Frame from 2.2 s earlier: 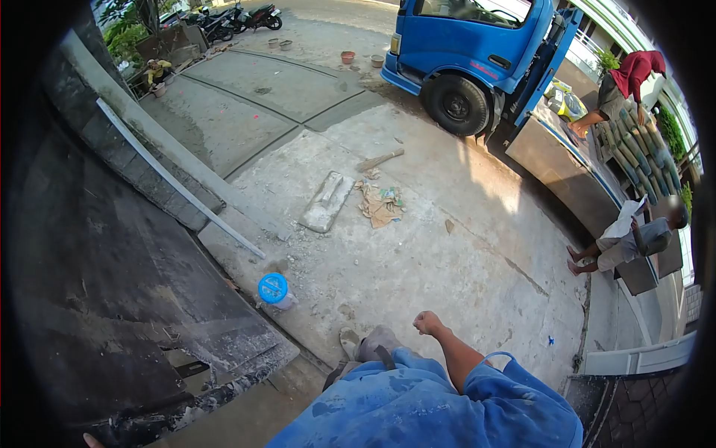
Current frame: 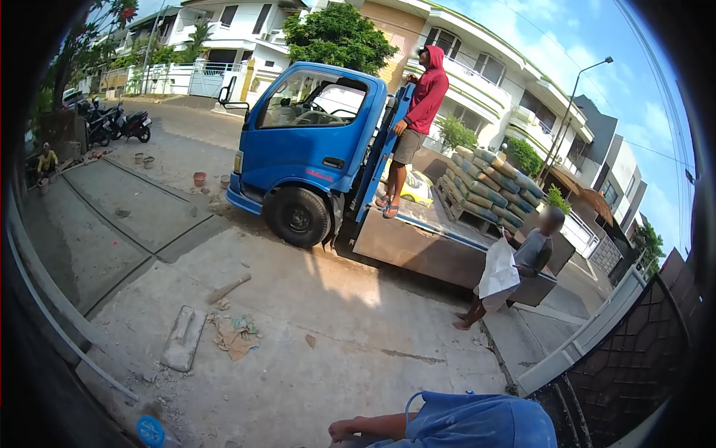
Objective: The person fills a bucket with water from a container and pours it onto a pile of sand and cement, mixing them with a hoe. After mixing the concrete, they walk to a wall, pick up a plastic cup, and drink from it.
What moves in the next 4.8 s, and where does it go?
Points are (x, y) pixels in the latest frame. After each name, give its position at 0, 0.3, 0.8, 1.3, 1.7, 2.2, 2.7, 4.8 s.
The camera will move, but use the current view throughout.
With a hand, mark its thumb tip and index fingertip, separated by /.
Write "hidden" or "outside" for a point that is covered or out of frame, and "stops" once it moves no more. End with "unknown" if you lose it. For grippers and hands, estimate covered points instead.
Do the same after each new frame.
right hand: (335, 443)/(335, 440) (312, 429)/(314, 427) (351, 442)/(346, 439) outside outside outside outside unknown

